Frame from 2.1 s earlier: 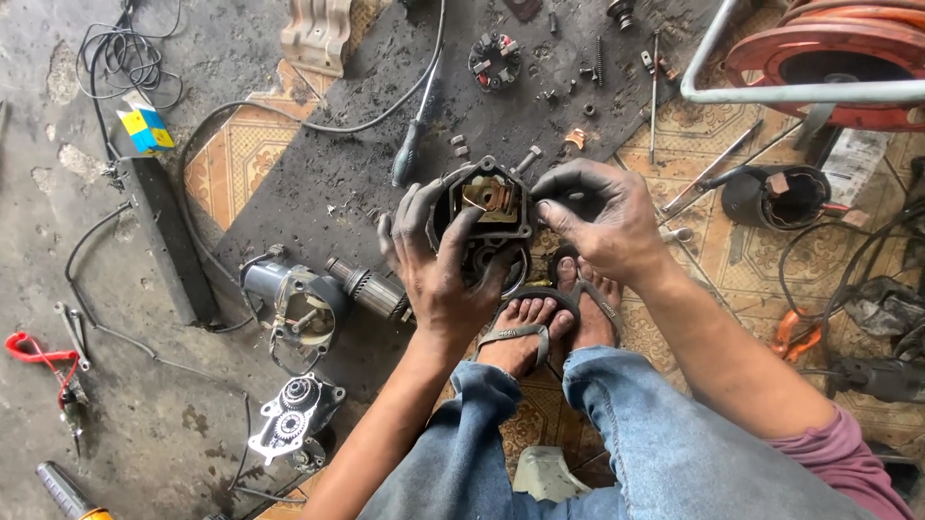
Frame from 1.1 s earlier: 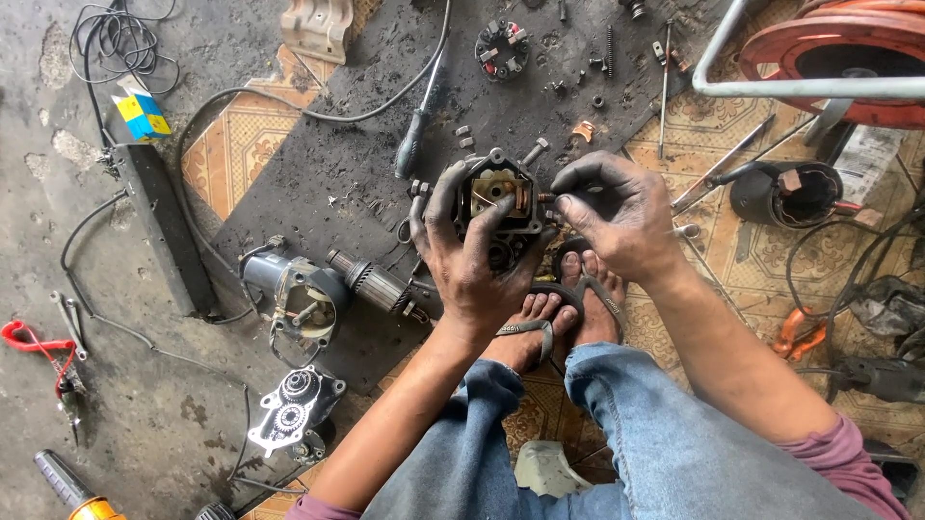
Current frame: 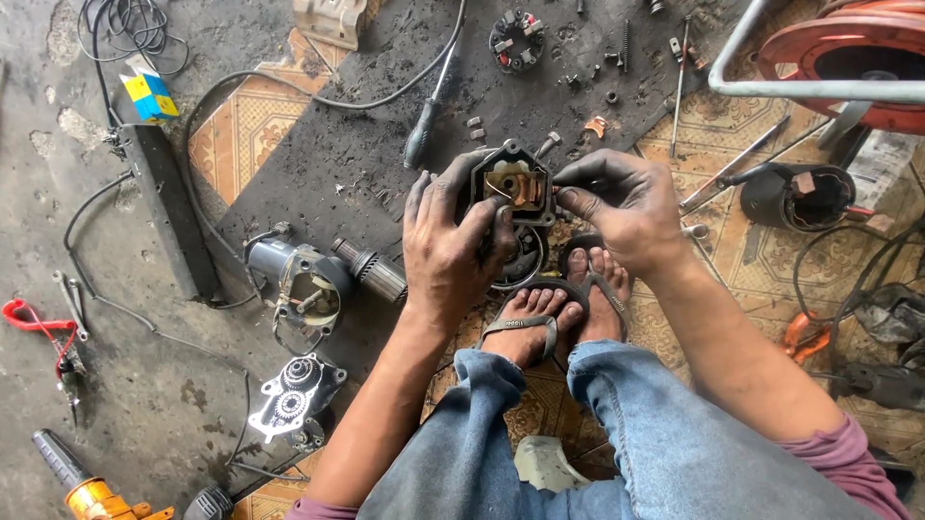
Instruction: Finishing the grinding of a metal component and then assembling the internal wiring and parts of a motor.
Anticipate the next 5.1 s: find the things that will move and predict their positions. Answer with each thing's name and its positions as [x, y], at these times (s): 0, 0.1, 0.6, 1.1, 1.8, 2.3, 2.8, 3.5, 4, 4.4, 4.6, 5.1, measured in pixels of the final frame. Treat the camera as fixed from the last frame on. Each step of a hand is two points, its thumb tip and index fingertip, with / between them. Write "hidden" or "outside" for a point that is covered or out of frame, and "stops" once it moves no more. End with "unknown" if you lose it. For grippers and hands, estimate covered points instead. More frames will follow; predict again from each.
copper terminal bolt: hidden hidden hidden hidden hidden hidden hidden hidden hidden [561, 187] [530, 189] [544, 187]
left hand: [504, 210]/[498, 204] [506, 208]/[499, 203] [505, 210]/[503, 193] [500, 210]/[498, 194] [525, 209]/[501, 189] [502, 185]/[512, 184] [516, 191]/[523, 180] [524, 199]/[530, 179] [529, 194]/[525, 186] [527, 192]/[521, 176] [527, 209]/[533, 172] [507, 201]/[514, 173]
right hand: [556, 195]/[551, 185] [554, 194]/[552, 180] [546, 201]/[555, 176] [551, 196]/[564, 181] [565, 199]/[566, 176] [559, 206]/[570, 177] [559, 204]/[569, 176] [564, 204]/[564, 180] [562, 207]/[558, 179] [567, 204]/[560, 171] [572, 191]/[541, 182] [594, 191]/[530, 198]

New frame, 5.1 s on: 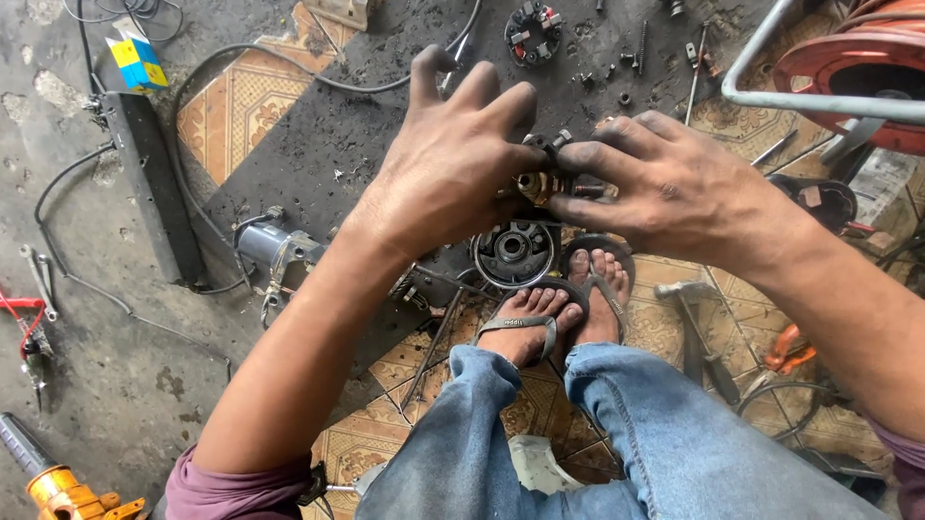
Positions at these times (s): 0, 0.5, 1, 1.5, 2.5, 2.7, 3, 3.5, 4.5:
starter motor housing with copper contacts: [529, 207] [524, 206] [528, 209] [531, 206] [533, 222] [537, 214] [537, 213] [547, 204] [548, 206]
copper terminal bolt: [567, 186] [537, 186] [541, 188] [548, 185] [576, 186] [578, 188] [581, 187] [587, 187] [583, 194]
left hand: [528, 199]/[538, 170] [509, 177]/[525, 161] [520, 172]/[519, 161] [521, 172]/[531, 162] [528, 168]/[516, 167] [528, 170]/[523, 168] [528, 170]/[524, 163] [567, 201]/[549, 178] [525, 182]/[552, 164]
right hand: [615, 194]/[552, 197] [600, 199]/[550, 192] [607, 206]/[543, 192] [613, 203]/[584, 161] [611, 205]/[560, 193] [623, 218]/[573, 200] [605, 204]/[572, 194] [608, 195]/[596, 163] [603, 195]/[593, 189]

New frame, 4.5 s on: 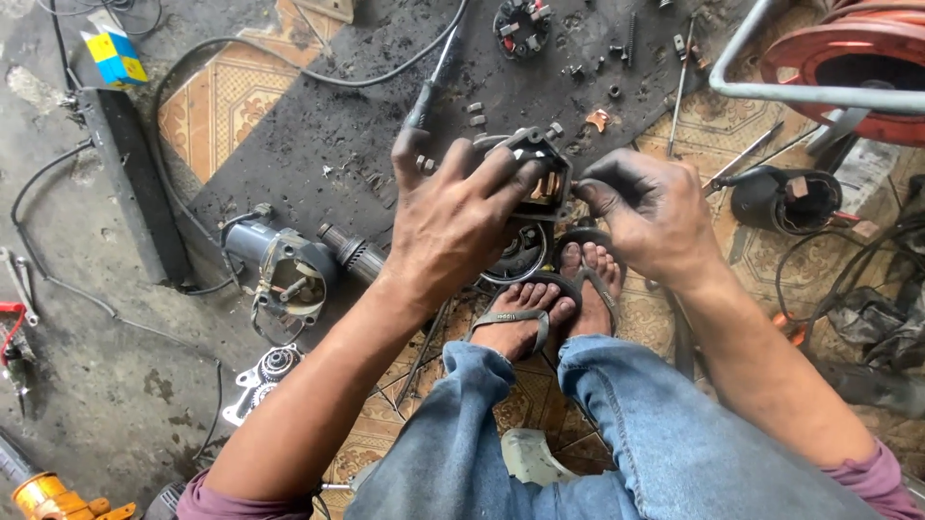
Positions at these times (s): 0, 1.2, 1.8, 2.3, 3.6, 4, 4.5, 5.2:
black insulating bushing: hidden hidden hidden hidden [674, 204] [673, 204] [684, 214] [607, 183]
left hand: [511, 176]/[538, 156] [505, 187]/[539, 118] [547, 201]/[558, 153] [541, 189]/[560, 152] [566, 215]/[547, 180] stops
right hand: [589, 187]/[579, 181] [577, 188]/[574, 199] [583, 185]/[566, 191] [591, 187]/[575, 183] [690, 241]/[703, 211] [672, 215]/[685, 186] [675, 229]/[691, 196] [604, 204]/[616, 173]

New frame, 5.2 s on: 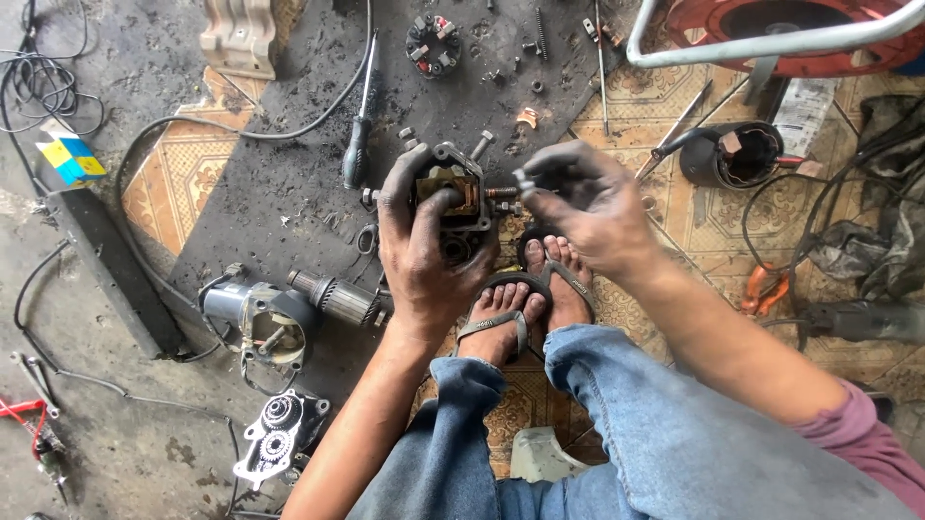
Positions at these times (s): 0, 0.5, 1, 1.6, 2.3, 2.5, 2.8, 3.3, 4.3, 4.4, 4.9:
starter motor housing with copper contacts: [451, 204] [451, 204] [456, 202] [453, 198] [452, 199] [453, 199] [456, 199] [454, 201] [473, 202] [474, 204] [450, 219]
black insulating bushing: [525, 183] [493, 197] [497, 191] [490, 188] [489, 190] [489, 190] [494, 192] hidden hidden hidden hidden
left hand: [490, 222]/[456, 194] [494, 219]/[458, 194] [504, 212]/[463, 189] [495, 211]/[460, 193] [493, 210]/[458, 197] [494, 211]/[460, 196] [494, 202]/[461, 191] [513, 219]/[464, 194] [520, 228]/[482, 200] [515, 226]/[479, 198] [514, 234]/[466, 212]
right hand: [529, 204]/[531, 172] [502, 216]/[496, 179] [519, 200]/[499, 185] [605, 206]/[600, 184] [587, 199]/[582, 192] [587, 202]/[588, 193] [594, 205]/[591, 191] [594, 225]/[581, 207] [597, 210]/[598, 207] [604, 206]/[602, 204] [584, 194]/[596, 202]

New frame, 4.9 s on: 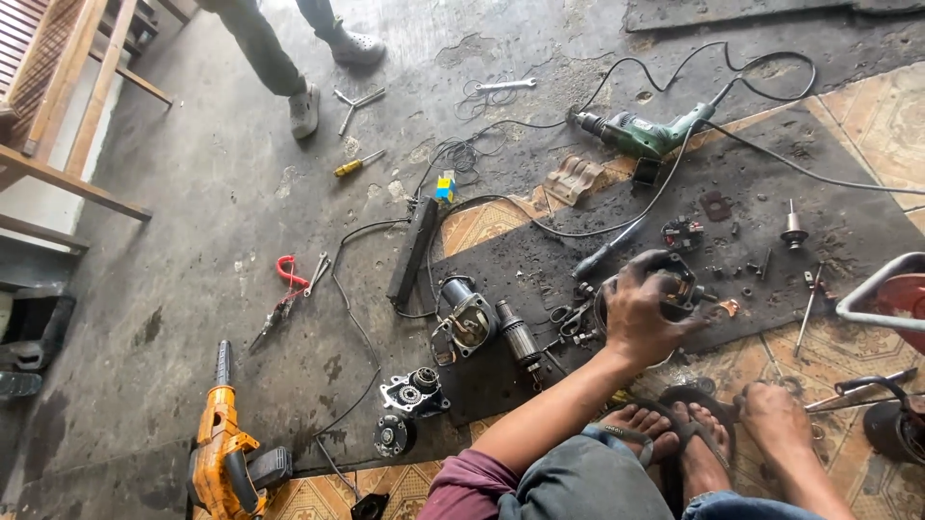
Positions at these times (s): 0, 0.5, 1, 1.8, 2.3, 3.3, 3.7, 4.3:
starter motor housing with copper contacts: [671, 289] [703, 232] [713, 229] [695, 255] stops
copper terminal bolt: hidden hidden [755, 236] [737, 262] [735, 261] [737, 261] hidden hidden
black insulating bushing: hidden hidden [743, 232] [724, 258] stops
small metal washer: hidden hidden hidden [745, 293] [735, 277] [734, 274] [720, 277] [727, 263]
left hand: [712, 319]/[683, 292] [749, 252]/[720, 228] [740, 244]/[723, 225] [723, 269]/[704, 251] stops
right hand: [744, 400]/[752, 415] [784, 363]/[791, 359] [783, 364]/[774, 357] [749, 292]/[751, 285] [734, 276]/[743, 271] [734, 276]/[744, 269] [720, 270]/[728, 260] [732, 266]/[733, 259]

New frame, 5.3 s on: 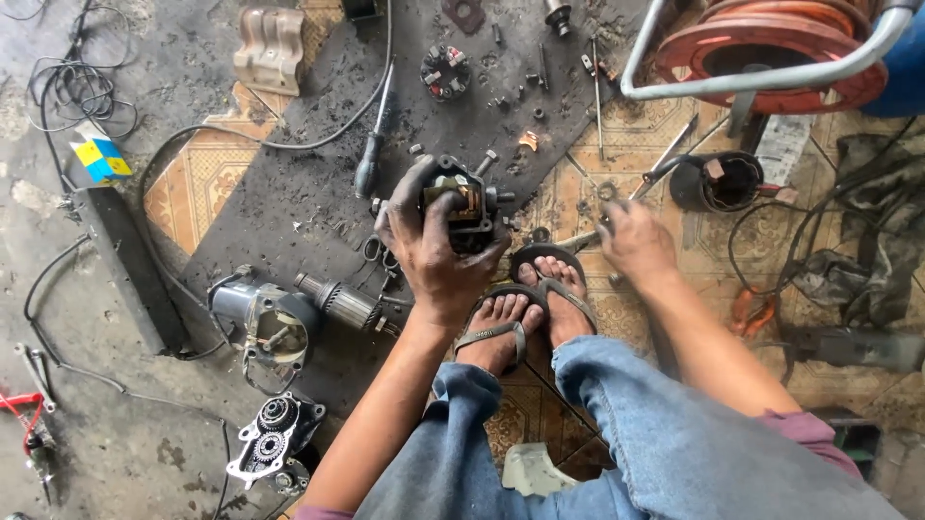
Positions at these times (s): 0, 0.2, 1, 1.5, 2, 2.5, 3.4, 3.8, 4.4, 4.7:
small hex nut: [604, 220] [585, 209] [518, 199] [522, 198] [522, 199] [515, 204] stops
right hand: [605, 230]/[610, 215] [590, 226]/[593, 212] [518, 201]/[518, 193] [533, 179]/[525, 203] [535, 198]/[532, 218] [527, 204]/[534, 233] [518, 183]/[528, 223] [518, 180]/[530, 224] [506, 189]/[518, 220] [524, 197]/[526, 217]

